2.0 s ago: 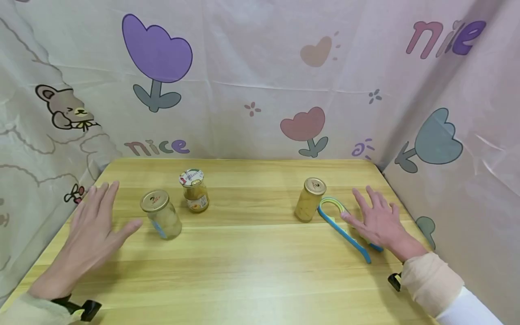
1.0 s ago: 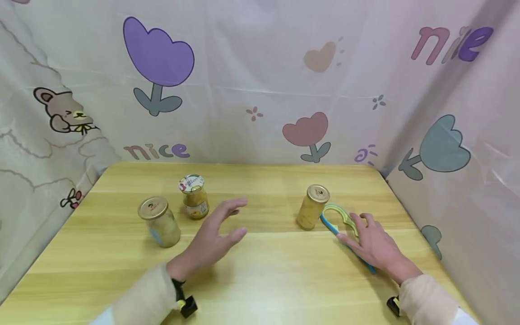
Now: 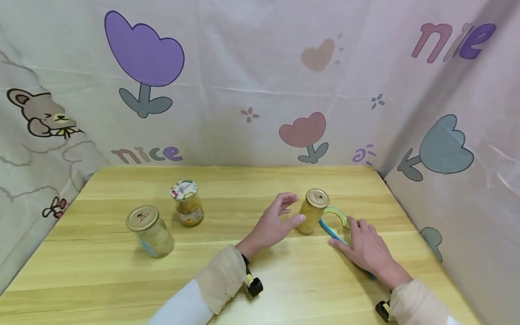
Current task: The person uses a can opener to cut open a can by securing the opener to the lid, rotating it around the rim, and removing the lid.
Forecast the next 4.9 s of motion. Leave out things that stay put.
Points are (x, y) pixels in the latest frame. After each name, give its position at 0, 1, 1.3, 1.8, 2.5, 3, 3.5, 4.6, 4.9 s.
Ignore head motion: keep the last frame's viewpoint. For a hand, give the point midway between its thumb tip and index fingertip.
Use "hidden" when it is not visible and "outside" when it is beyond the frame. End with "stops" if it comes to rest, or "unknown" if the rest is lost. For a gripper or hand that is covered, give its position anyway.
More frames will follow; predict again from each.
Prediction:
blue and yellow jar opener: (340, 232) (335, 227) (334, 226) (333, 223) (341, 215) (341, 208) (349, 202) (329, 213) (329, 214)
left hand: (296, 206) (315, 201) (318, 200) (317, 201) (317, 203) (317, 204) (317, 205) (320, 211) (319, 211)
right hand: (337, 232) (331, 224) (329, 229) (331, 228) (338, 212) (336, 201) (342, 197) (318, 206) (318, 209)

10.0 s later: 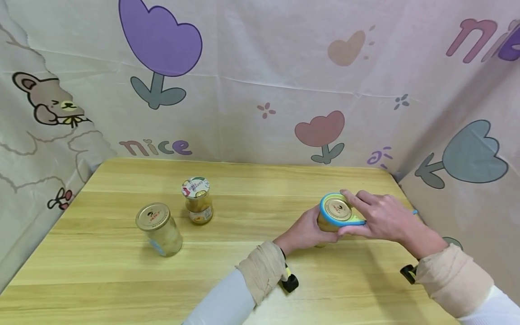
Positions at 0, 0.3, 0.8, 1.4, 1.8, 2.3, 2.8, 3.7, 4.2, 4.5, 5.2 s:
blue and yellow jar opener: (355, 216) (362, 215) (380, 245) (369, 279) (360, 283) (336, 275) (353, 279) (354, 273) (352, 275) (350, 276) (344, 278)
gold lid with white underside: (338, 209) (343, 207) (360, 235) (349, 269) (343, 278) (338, 276) (334, 274) (330, 267) (327, 260) stops
right hand: (339, 216) (346, 214) (362, 244) (350, 277) (343, 285) (338, 284) (352, 278) (337, 274) (334, 277) (333, 278) (337, 281)

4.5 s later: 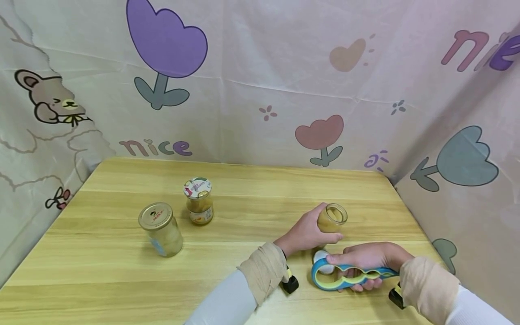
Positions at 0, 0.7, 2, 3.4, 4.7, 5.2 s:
blue and yellow jar opener: (349, 275) (344, 278) (337, 244) (421, 228) (422, 230) (409, 226)
slim glass jar of yellow fruit: (330, 222) (332, 223) (336, 219) (346, 226) (366, 258) (366, 258)
left hand: (338, 227) (340, 228) (336, 234) (338, 226) (290, 192) (260, 181)
right hand: (333, 278) (337, 280) (334, 245) (445, 237) (415, 221) (396, 221)

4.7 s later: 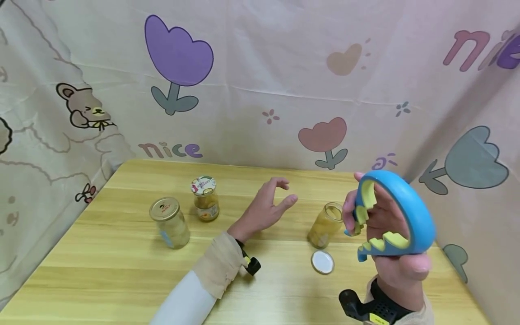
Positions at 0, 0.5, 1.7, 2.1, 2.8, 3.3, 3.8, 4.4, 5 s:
blue and yellow jar opener: (390, 219) (378, 215) (367, 219) (354, 215) (345, 211) (342, 212) (331, 209) (315, 197) (301, 199)
fruit jar with patterned white lid: (206, 199) (206, 199) hidden hidden (239, 197) (245, 198) (250, 201) (264, 206) (273, 212)
left hand: (289, 191) (259, 179) (223, 180) (227, 178) (239, 177) (246, 186) (255, 191) (270, 199) (280, 208)
right hand: (385, 212) (367, 211) (357, 216) (346, 217) (334, 216) (330, 216) (319, 205) (301, 193) (290, 195)

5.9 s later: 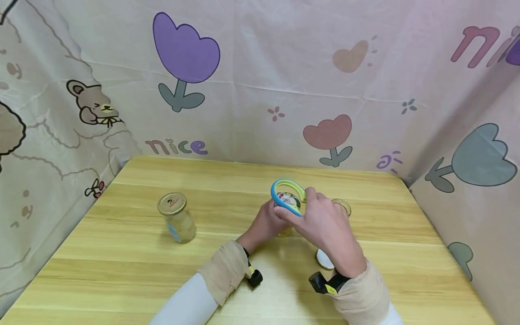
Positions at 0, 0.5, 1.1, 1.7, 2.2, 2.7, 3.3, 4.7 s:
blue and yellow jar opener: (296, 204) (293, 208) (294, 210) (295, 212) stops

